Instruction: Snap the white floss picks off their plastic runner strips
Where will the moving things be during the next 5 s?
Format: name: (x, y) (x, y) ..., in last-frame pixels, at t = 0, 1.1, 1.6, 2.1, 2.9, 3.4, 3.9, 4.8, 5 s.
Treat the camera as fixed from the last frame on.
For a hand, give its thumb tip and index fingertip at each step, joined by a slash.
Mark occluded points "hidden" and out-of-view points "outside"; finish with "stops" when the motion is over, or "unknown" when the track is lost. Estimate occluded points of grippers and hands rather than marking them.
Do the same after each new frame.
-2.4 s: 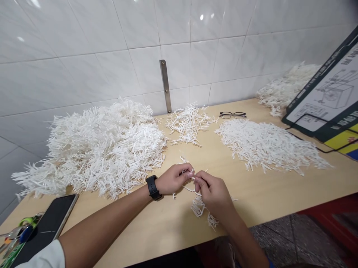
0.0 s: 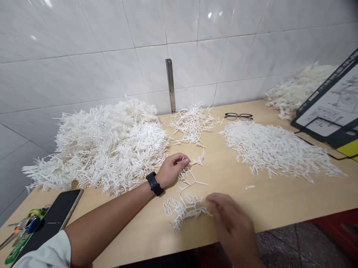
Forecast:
white floss pick cluster on runner: (185, 208) (199, 190) (199, 191) (197, 193) (198, 198) (205, 194) (206, 191) (199, 187) (202, 192)
bare white plastic runner strip: (189, 176) (199, 159) stops
left hand: (191, 161)/(189, 165) (202, 189)/(204, 189) (204, 194)/(209, 184) (197, 190)/(203, 187) (206, 196)/(213, 188) (206, 191)/(203, 182) (208, 193)/(208, 195) (197, 182)/(196, 189) (199, 187)/(193, 193)
right hand: (214, 207)/(206, 199) (237, 188)/(229, 188) (225, 188)/(225, 175) (215, 195)/(212, 196) (209, 198)/(206, 189) (215, 187)/(212, 192) (216, 189)/(212, 191) (216, 190)/(215, 204) (214, 189)/(216, 204)

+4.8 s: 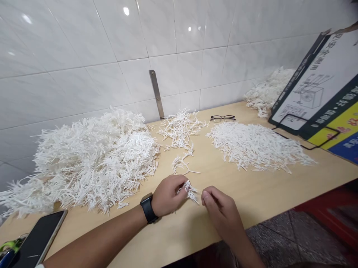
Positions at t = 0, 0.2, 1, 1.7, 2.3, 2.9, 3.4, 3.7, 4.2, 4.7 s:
white floss pick cluster on runner: (189, 191) (192, 195) (192, 207) (192, 204) (194, 209) (193, 205) (192, 202) (192, 207) (198, 201) (196, 196)
white floss pick: hidden hidden hidden hidden hidden (230, 194) (231, 173) stops
left hand: (187, 187)/(187, 194) (189, 191)/(184, 198) (193, 202)/(187, 208) (196, 213)/(204, 188) (199, 220)/(202, 182) unknown
right hand: (204, 192)/(205, 206) (202, 192)/(206, 206) (182, 212)/(202, 216) (196, 209)/(199, 220) (202, 223)/(200, 232) (232, 196)/(228, 201) (191, 203)/(204, 204) (198, 195)/(202, 207) (207, 191)/(215, 207) (244, 175)/(248, 187)

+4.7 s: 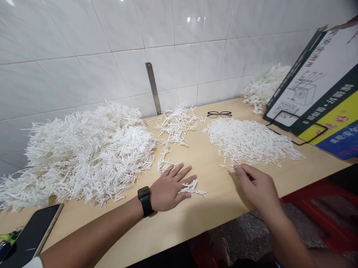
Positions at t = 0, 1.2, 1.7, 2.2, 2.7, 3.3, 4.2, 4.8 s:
white floss pick cluster on runner: (191, 188) (189, 190) (188, 190) (193, 189) (191, 187) (193, 192) (194, 196) (194, 199)
right hand: (238, 168)/(240, 179) (198, 181)/(199, 187) (194, 184)/(198, 190) (251, 168)/(249, 176) (226, 169)/(225, 161) (200, 199)/(208, 210) (224, 173)/(226, 164) (201, 211)/(208, 224)

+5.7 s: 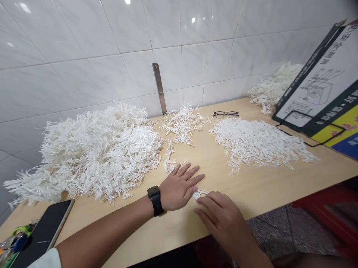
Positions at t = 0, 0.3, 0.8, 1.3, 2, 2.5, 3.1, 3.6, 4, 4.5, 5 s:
white floss pick cluster on runner: (200, 195) (199, 195) (199, 196) (197, 199) (197, 199) (196, 196) (198, 197) (194, 197) (195, 199) (197, 196) (193, 199)
right hand: (199, 207)/(196, 205) (202, 203)/(202, 207) (208, 201)/(204, 207) (209, 226)/(202, 235) (193, 202)/(197, 199) (199, 202)/(197, 208) (223, 198)/(219, 199) (196, 203)/(194, 206) (200, 207)/(198, 215) (235, 180)/(232, 177) (193, 199)/(191, 201)

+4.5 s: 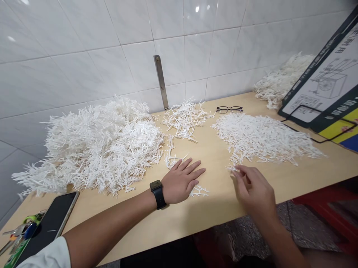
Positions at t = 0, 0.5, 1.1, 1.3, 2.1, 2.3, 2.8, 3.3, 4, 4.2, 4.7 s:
white floss pick cluster on runner: (199, 191) (195, 194) (198, 190) (199, 198) (192, 194) (191, 194) (197, 195) (195, 185) (198, 187) stops
left hand: (198, 182)/(206, 171) (198, 181)/(205, 171) (198, 181)/(205, 171) (198, 182)/(206, 171) (197, 180)/(205, 171) (197, 180)/(205, 171) (198, 181)/(206, 170) (194, 170)/(200, 166) (199, 180)/(203, 168) stops
right hand: (238, 176)/(235, 173) (195, 194)/(193, 196) (201, 205)/(197, 213) (208, 215)/(201, 225) (192, 203)/(188, 199) (192, 203)/(191, 209) (206, 220)/(198, 228) (203, 198)/(197, 195) (206, 201)/(206, 211) (208, 206)/(207, 216) (228, 182)/(229, 181)

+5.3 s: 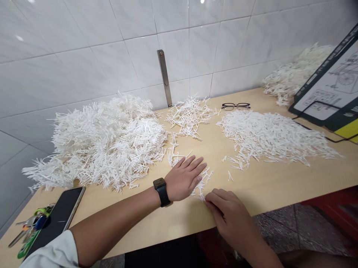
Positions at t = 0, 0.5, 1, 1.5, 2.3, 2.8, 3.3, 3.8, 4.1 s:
right hand: (208, 200)/(208, 209) (233, 178)/(234, 171) (202, 201)/(199, 208) (233, 181)/(225, 175) (207, 194)/(206, 203) (220, 205)/(219, 216) (205, 181)/(204, 181) (216, 195)/(215, 204) (236, 170)/(229, 168)

